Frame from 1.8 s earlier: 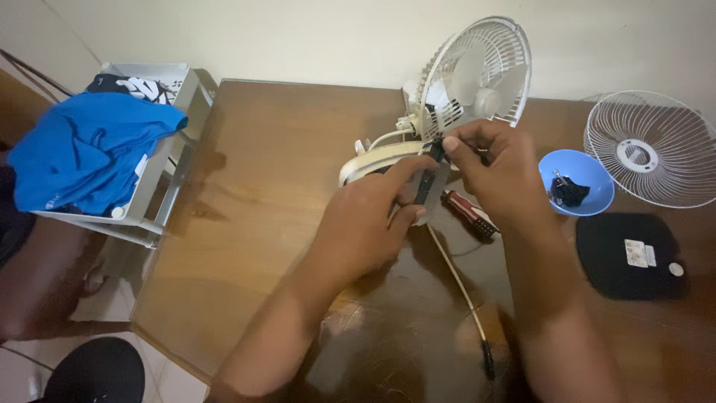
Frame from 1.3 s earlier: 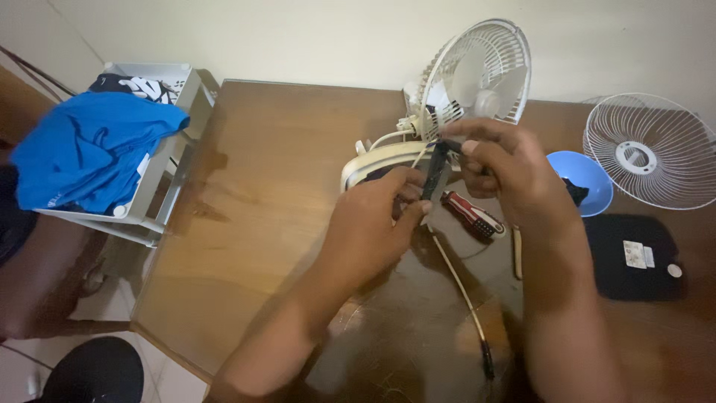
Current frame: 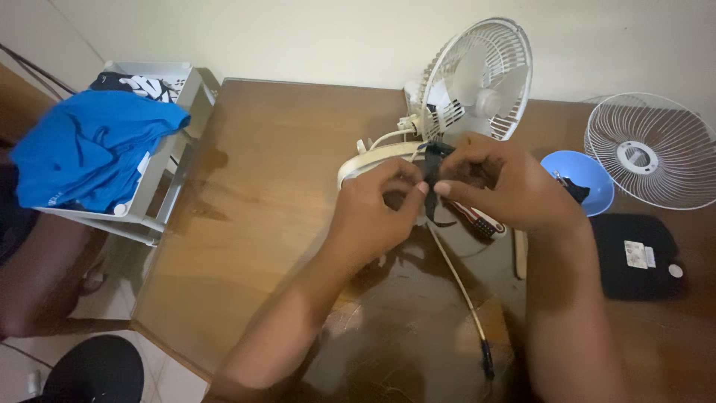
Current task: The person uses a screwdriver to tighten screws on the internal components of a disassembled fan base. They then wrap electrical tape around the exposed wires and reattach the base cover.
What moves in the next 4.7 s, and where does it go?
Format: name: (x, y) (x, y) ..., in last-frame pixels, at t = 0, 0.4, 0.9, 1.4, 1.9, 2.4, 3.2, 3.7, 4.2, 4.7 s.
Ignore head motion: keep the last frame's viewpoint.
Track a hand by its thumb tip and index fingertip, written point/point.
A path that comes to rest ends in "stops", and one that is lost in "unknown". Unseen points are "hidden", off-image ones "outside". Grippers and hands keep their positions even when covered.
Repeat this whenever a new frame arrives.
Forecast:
strip of black electrical tape: (432, 177) (432, 172) (431, 176) (428, 174) (427, 178) (427, 179) (436, 151) (443, 159) (447, 164) (416, 190)
left hand: (423, 187)/(416, 177) (423, 185)/(421, 174) (423, 185)/(417, 179) (419, 175)/(412, 171) (420, 181)/(414, 179) (421, 176)/(416, 170) (424, 177)/(416, 161) (439, 200)/(435, 181) (441, 181)/(438, 157) (430, 149)/(419, 137)
right hand: (442, 189)/(446, 186) (441, 191)/(444, 190) (439, 192)/(437, 187) (437, 183)/(438, 177) (440, 181)/(441, 176) (436, 179)/(437, 172) (463, 144)/(454, 153) (459, 153)/(454, 149) (429, 197)/(433, 180) (432, 223)/(429, 206)

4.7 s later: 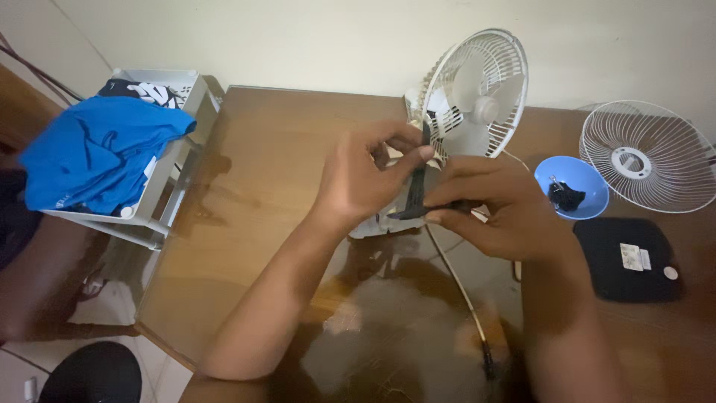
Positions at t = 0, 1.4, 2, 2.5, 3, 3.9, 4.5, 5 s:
strip of black electrical tape: (416, 190) (435, 164) (442, 157) (420, 167) (396, 178) (426, 155) stops
left hand: (430, 151)/(419, 140) (428, 199)/(426, 184) (425, 210)/(421, 191) (412, 186)/(432, 165) (376, 149)/(418, 143) (345, 151)/(354, 145) (423, 191)/(423, 183) (433, 189)/(426, 181)
right hand: (431, 222)/(429, 205) (453, 152)/(450, 152) (459, 137)/(461, 135) (428, 161)/(423, 159) (421, 197)/(444, 168) (444, 154)/(437, 142) (437, 153)/(433, 140) (433, 158)/(428, 145)

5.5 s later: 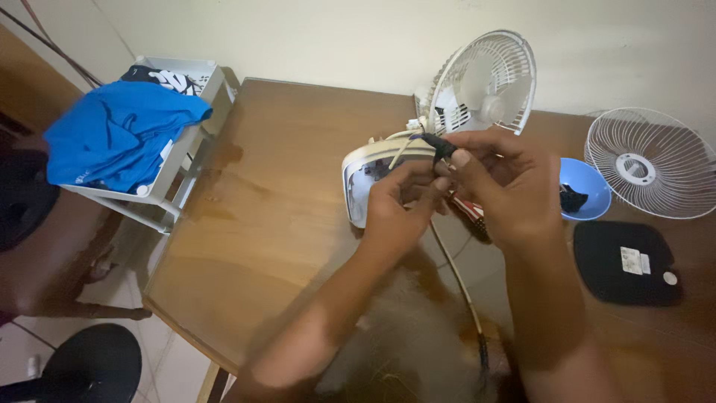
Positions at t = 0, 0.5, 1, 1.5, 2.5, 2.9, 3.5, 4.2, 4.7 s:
strip of black electrical tape: (442, 149) (457, 145) (439, 159) (421, 173) (438, 152) (440, 157) (419, 165) (433, 173) (437, 175)
left hand: (447, 181)/(447, 169) (441, 190)/(444, 197) (439, 170)/(438, 161) (427, 156)/(426, 153) (425, 199)/(417, 179) (439, 184)/(446, 178) (420, 184)/(416, 182) (422, 187)/(432, 175) (424, 190)/(434, 184)
right hand: (457, 157)/(449, 144) (472, 144)/(470, 130) (433, 171)/(440, 168) (440, 183)/(464, 160) (448, 155)/(453, 142) (448, 166)/(452, 149) (432, 175)/(434, 151) (443, 181)/(454, 153) (446, 187)/(457, 162)

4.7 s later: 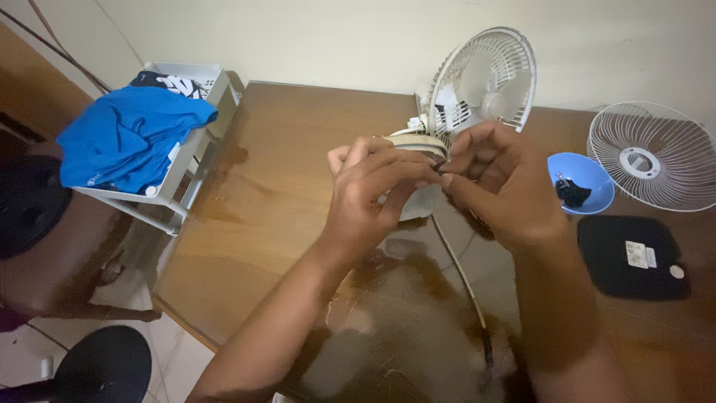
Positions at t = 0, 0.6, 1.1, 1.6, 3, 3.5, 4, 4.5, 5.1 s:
white desk fan with open base and cord: (443, 123) (446, 124) (444, 124) (443, 122) (446, 124) (442, 123) (432, 134) (434, 145) (435, 136)
strip of black electrical tape: (435, 169) (434, 171) (429, 171) (436, 176) (432, 177) (441, 179) (448, 173) (457, 194) (483, 181)
left hand: (423, 184)/(432, 177) (424, 178)/(431, 162) (418, 180)/(426, 166) (421, 168)/(424, 170) (419, 169)/(430, 172) (428, 172)/(425, 173) (367, 163)/(356, 132) (371, 198)/(360, 163) (369, 163)/(337, 126)
right hand: (445, 181)/(456, 155) (444, 180)/(463, 151) (440, 179)/(449, 177) (439, 185)/(446, 158) (449, 182)/(449, 187) (436, 194)/(437, 172) (448, 189)/(446, 172) (442, 195)/(449, 178) (465, 179)/(469, 173)

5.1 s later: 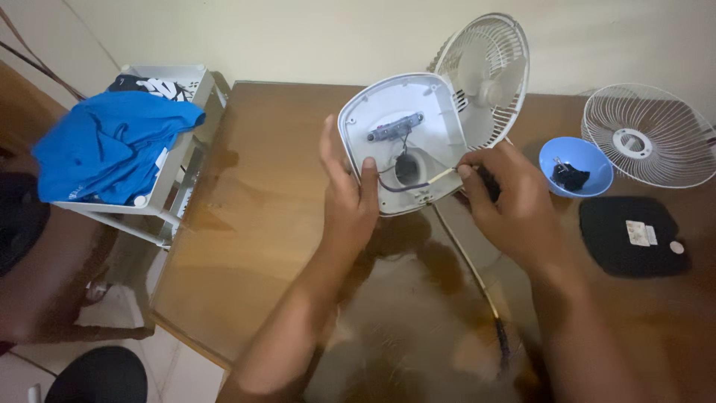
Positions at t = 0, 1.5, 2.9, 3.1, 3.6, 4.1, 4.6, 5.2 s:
white desk fan with open base and cord: (431, 129) (418, 93) (418, 99) stops
strip of black electrical tape: (481, 171) hidden hidden (439, 149) hidden hidden hidden hidden
left hand: (366, 159)/(331, 124) (420, 159)/(361, 88) (427, 168)/(367, 99) (425, 164)/(363, 100) (424, 164)/(362, 99) (425, 164)/(362, 101) (424, 161)/(361, 97) (430, 161)/(367, 97)
right hand: (463, 170)/(466, 164) (435, 134)/(443, 129) (435, 143)/(436, 135) (437, 162)/(430, 139) (447, 152)/(439, 125) (443, 147)/(443, 128) (437, 139)/(435, 120) (438, 133)/(446, 134)

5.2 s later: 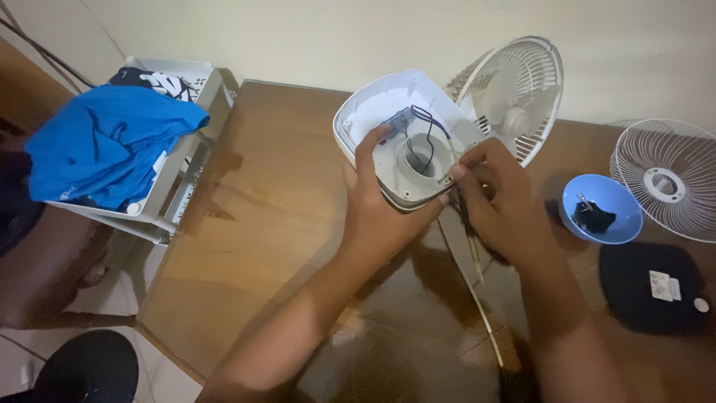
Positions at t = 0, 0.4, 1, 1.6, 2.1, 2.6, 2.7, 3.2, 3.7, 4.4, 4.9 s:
left hand: (447, 199)/(384, 124) (448, 198)/(382, 124) (446, 196)/(378, 126) (438, 190)/(372, 125) (438, 199)/(376, 132) (447, 200)/(384, 130) (450, 200)/(385, 130) (460, 208)/(397, 137) (459, 216)/(404, 146) (460, 213)/(400, 144) (459, 211)/(394, 142)
right hand: (458, 169)/(467, 170) (451, 180)/(457, 182) (464, 187)/(468, 159) (463, 180)/(449, 160) (460, 183)/(461, 161) (465, 190)/(456, 163) (466, 189)/(457, 167) (480, 196)/(474, 176) (474, 206)/(473, 185) (476, 193)/(471, 170) (483, 189)/(482, 175)

